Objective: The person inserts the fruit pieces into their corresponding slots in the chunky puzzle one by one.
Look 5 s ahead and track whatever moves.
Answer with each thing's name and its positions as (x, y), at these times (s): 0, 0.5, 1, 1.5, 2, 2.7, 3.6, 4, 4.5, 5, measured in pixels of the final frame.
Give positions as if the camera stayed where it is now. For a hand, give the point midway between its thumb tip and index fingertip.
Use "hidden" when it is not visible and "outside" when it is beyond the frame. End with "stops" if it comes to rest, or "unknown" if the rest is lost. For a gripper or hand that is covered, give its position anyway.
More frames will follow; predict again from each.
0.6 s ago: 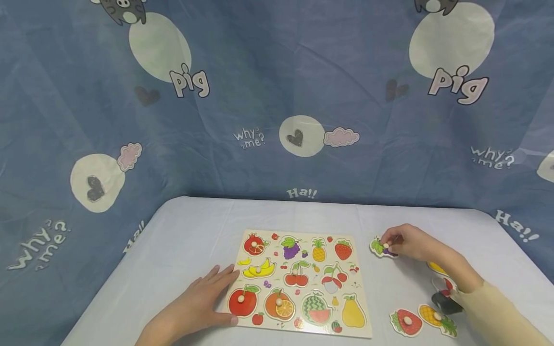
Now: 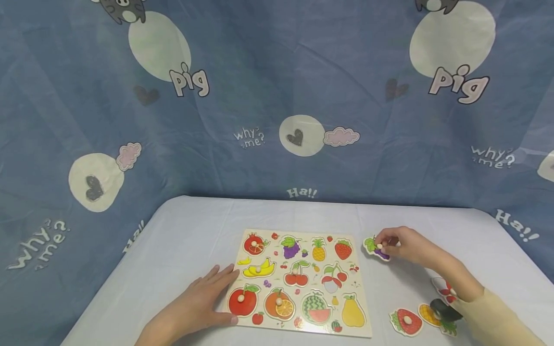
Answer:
purple grape puzzle piece: (377, 249) (373, 249) (369, 251) (362, 252) (353, 252) (343, 250) (326, 247) (318, 245) (310, 245) (300, 244)
right hand: (369, 248) (367, 248) (363, 249) (355, 252) (346, 253) (337, 252) (320, 247) (313, 245) (304, 244) (295, 244)

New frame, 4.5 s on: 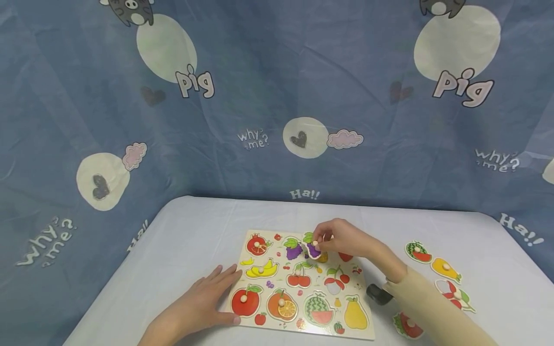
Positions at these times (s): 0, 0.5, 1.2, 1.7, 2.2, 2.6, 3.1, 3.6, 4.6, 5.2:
purple grape puzzle piece: (313, 246) (303, 246) (294, 248) stops
right hand: (307, 246) (298, 245) (289, 248) (286, 248) (285, 249) (286, 248) (291, 243) (304, 245) (332, 239) (348, 237)

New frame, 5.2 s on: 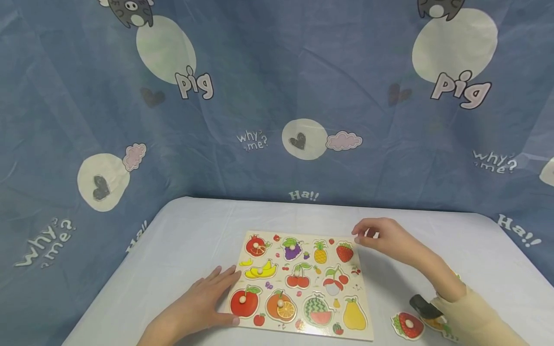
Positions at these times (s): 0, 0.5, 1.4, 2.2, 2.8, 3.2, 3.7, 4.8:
watermelon puzzle piece: (417, 253) (417, 253) (417, 253) (417, 253) (417, 252) (416, 252) (414, 253) (400, 261)
right hand: (347, 238) (361, 239) (385, 241) (402, 247) (404, 252) (405, 253) (402, 252) (389, 260)

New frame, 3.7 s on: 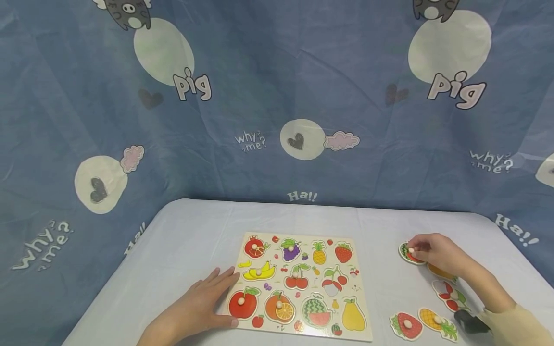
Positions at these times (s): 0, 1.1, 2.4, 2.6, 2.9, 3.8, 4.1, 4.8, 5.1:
watermelon puzzle piece: (412, 253) (398, 261) (376, 265) (371, 269) (364, 275) (347, 292) (342, 296) (328, 307) (322, 310)
right hand: (400, 252) (387, 260) (366, 265) (360, 269) (353, 275) (336, 291) (331, 294) (318, 305) (312, 309)

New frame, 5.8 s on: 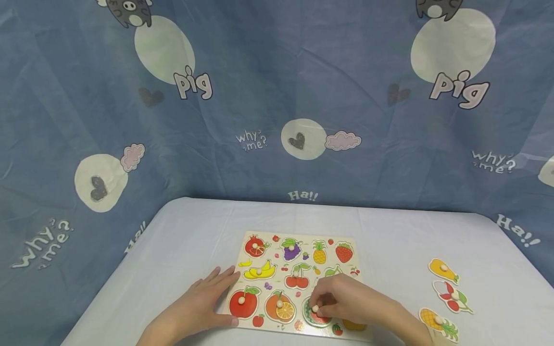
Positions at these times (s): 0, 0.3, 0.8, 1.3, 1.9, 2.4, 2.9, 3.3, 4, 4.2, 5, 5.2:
strawberry puzzle piece: (407, 327) (407, 327) (407, 327) (407, 327) (407, 327) (407, 327) (407, 327) (407, 327) (407, 327) (407, 328) (403, 320) (400, 317)
right hand: (306, 310) (305, 310) (305, 308) (316, 297) (333, 292) (351, 292) (373, 305) (390, 319) (394, 328) (395, 329) (393, 322) (389, 318)

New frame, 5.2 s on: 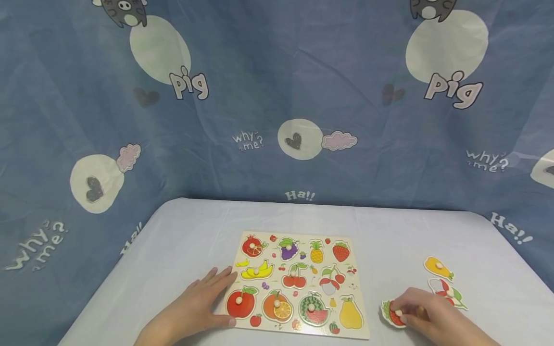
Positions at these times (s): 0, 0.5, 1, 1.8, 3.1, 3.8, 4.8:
strawberry puzzle piece: (396, 314) (388, 308) (382, 297) (370, 281) (355, 257) (344, 253) (341, 251)
right hand: (386, 315) (377, 308) (371, 298) (360, 281) (346, 256) (338, 252) (332, 250)

